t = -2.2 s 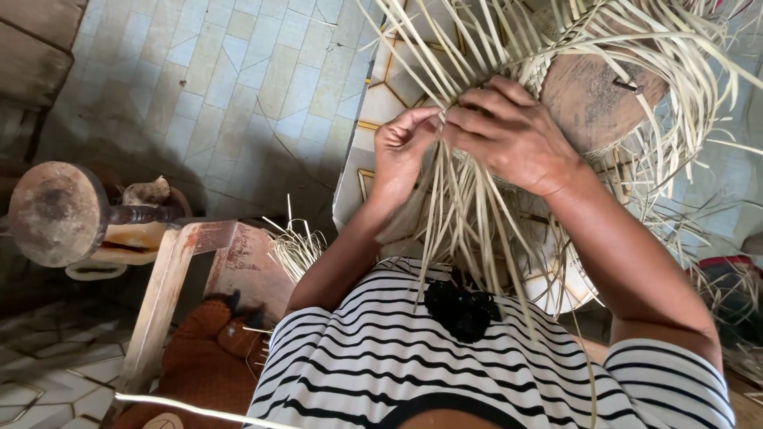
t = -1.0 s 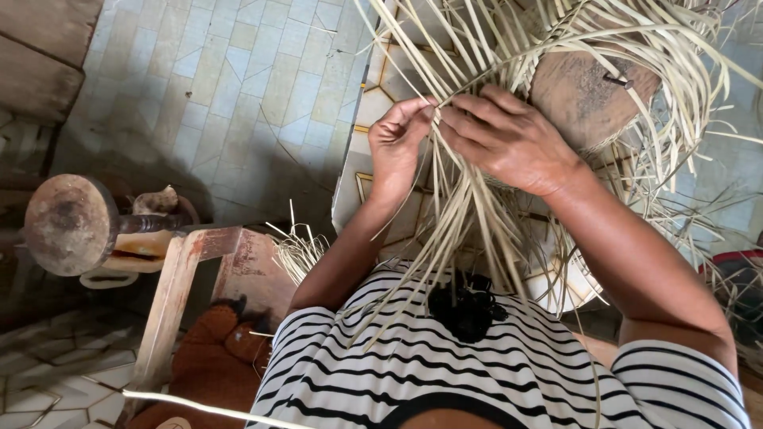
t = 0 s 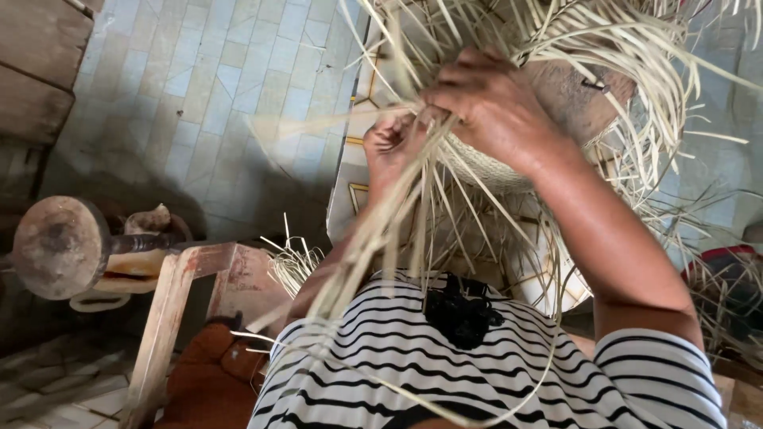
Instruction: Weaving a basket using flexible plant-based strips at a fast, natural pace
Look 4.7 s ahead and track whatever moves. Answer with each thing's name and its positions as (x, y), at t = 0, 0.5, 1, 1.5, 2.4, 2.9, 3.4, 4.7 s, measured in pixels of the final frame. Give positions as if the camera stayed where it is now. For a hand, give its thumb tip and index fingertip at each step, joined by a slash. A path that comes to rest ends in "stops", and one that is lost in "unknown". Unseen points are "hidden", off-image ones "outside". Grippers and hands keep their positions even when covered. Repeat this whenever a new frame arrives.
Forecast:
partly woven straw basket on a wooden mold: (548, 105) (537, 106) (527, 114) (550, 117) (547, 99) stops
long loose straw strip: (542, 375) (542, 375) (542, 375) (550, 372) (582, 356) stops
left hand: (428, 122)/(425, 116) (422, 115)/(425, 104) (430, 114)/(432, 108) (436, 110)/(432, 122) (428, 114)/(431, 115) (413, 114)/(419, 114) (415, 118)/(413, 105) unknown
right hand: (440, 123)/(435, 102) (438, 129)/(425, 114) (531, 222)/(519, 207) (609, 348)/(598, 340) (439, 128)/(436, 115) (426, 114)/(427, 112) (423, 114)/(425, 111) (428, 123)/(427, 124)

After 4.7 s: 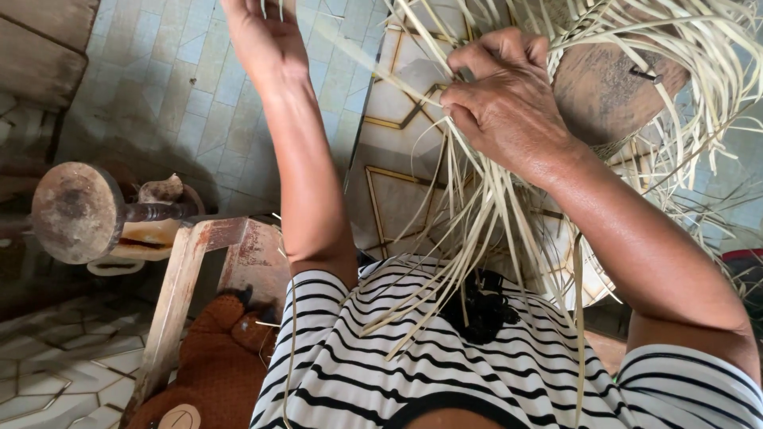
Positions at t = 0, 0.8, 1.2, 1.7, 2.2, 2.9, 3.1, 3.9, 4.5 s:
right hand: (449, 108)/(447, 110) (516, 105)/(454, 105) (504, 105)/(453, 91) (472, 86)/(454, 81) (473, 86)/(464, 73) (469, 100)/(465, 83) (446, 69)/(451, 70) (479, 124)/(473, 119) (449, 43)/(437, 3)

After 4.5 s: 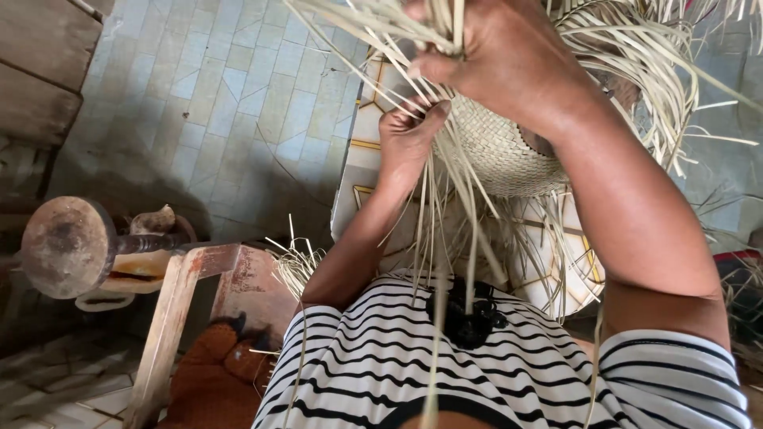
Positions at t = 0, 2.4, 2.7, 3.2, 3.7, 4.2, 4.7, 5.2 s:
partly woven straw basket on a wooden mold: (531, 113) (549, 105) (544, 111) (540, 113) (541, 111) (537, 111) (529, 107) (538, 110)
left hand: (449, 112)/(444, 100) (460, 98)/(461, 100) (415, 102)/(449, 89) (438, 100)/(446, 85) (459, 98)/(465, 86) (467, 92)/(470, 86) (451, 100)/(455, 106) (470, 91)/(466, 82)
right hand: (419, 70)/(405, 36) (473, 115)/(468, 113) (449, 90)/(452, 72) (453, 94)/(443, 54) (477, 113)/(464, 94) (476, 108)/(468, 91) (423, 60)/(437, 63) (476, 89)/(473, 61)

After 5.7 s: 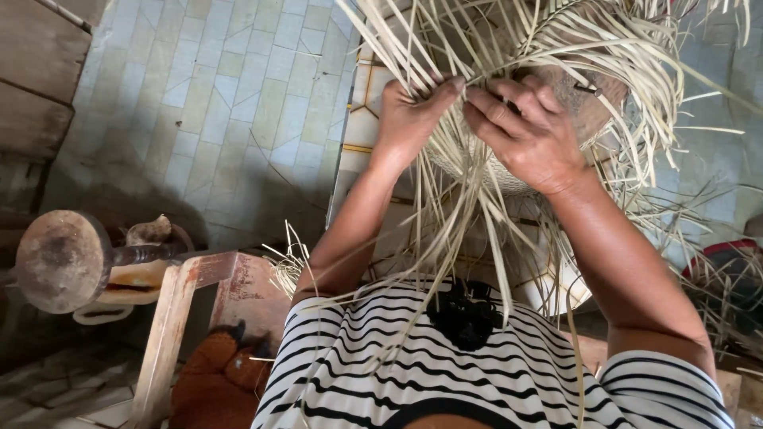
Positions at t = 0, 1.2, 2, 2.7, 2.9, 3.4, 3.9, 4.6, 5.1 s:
left hand: (462, 89)/(465, 86) (465, 88)/(464, 96) (467, 89)/(463, 82) (466, 79)/(469, 71) (472, 81)/(475, 88) (467, 84)/(465, 108) (471, 84)/(471, 70) (470, 77)/(477, 67) (472, 77)/(477, 72)
right hand: (470, 116)/(469, 107) (473, 108)/(469, 107) (438, 53)/(460, 25) (472, 106)/(471, 83) (483, 105)/(476, 92) (463, 70)/(467, 52) (450, 15)/(477, 20) (487, 115)/(489, 99) (472, 41)/(466, 39)

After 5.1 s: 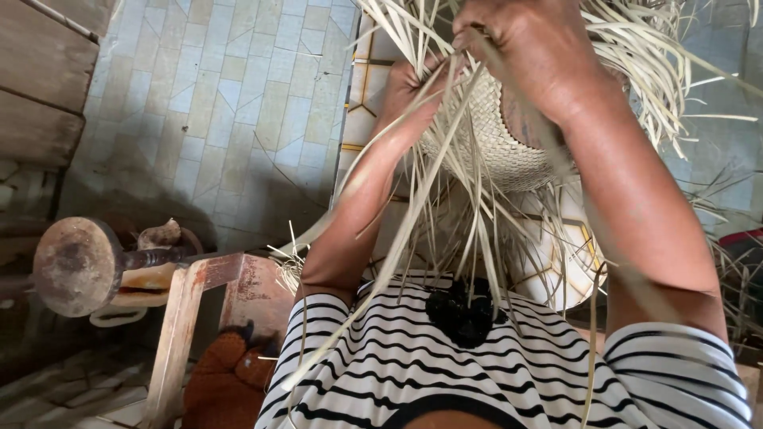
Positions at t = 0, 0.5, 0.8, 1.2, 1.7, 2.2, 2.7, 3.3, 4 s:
left hand: (463, 73)/(468, 67) (475, 73)/(475, 60) (472, 71)/(467, 56) (477, 73)/(480, 56) (475, 72)/(476, 54) (485, 67)/(480, 47) (479, 57)/(474, 57) (487, 58)/(487, 68) (490, 57)/(488, 48)
right hand: (460, 36)/(453, 35) (453, 25)/(450, 38) (473, 39)/(467, 39) (491, 82)/(479, 79) (460, 27)/(469, 36) (486, 44)/(490, 55) (499, 62)/(486, 60) (503, 64)/(505, 68) (501, 28)/(505, 29)

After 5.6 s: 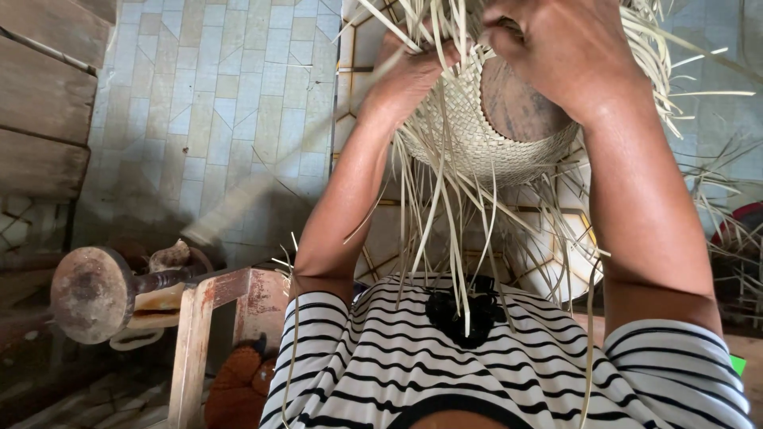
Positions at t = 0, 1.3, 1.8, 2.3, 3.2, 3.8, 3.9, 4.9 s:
partly woven straw basket on a wooden mold: (501, 93) (504, 96) (500, 96) (498, 93) (501, 117) stops
long loose straw strip: (589, 357) (589, 357) (589, 357) (589, 357) (515, 300) (477, 328) (455, 351) outside
left hand: (468, 49)/(466, 22) (465, 44)/(470, 41) (457, 35)/(454, 27) (427, 89)/(422, 77) (446, 300)/(462, 284) (421, 319)/(429, 312) (421, 321)/(429, 318) (111, 423)/outside
right hand: (492, 34)/(485, 24) (490, 75)/(472, 45) (478, 163)/(478, 166) (478, 144)/(458, 128) (593, 290)/(585, 280) (750, 330)/(716, 302) (665, 308)/(622, 295) outside

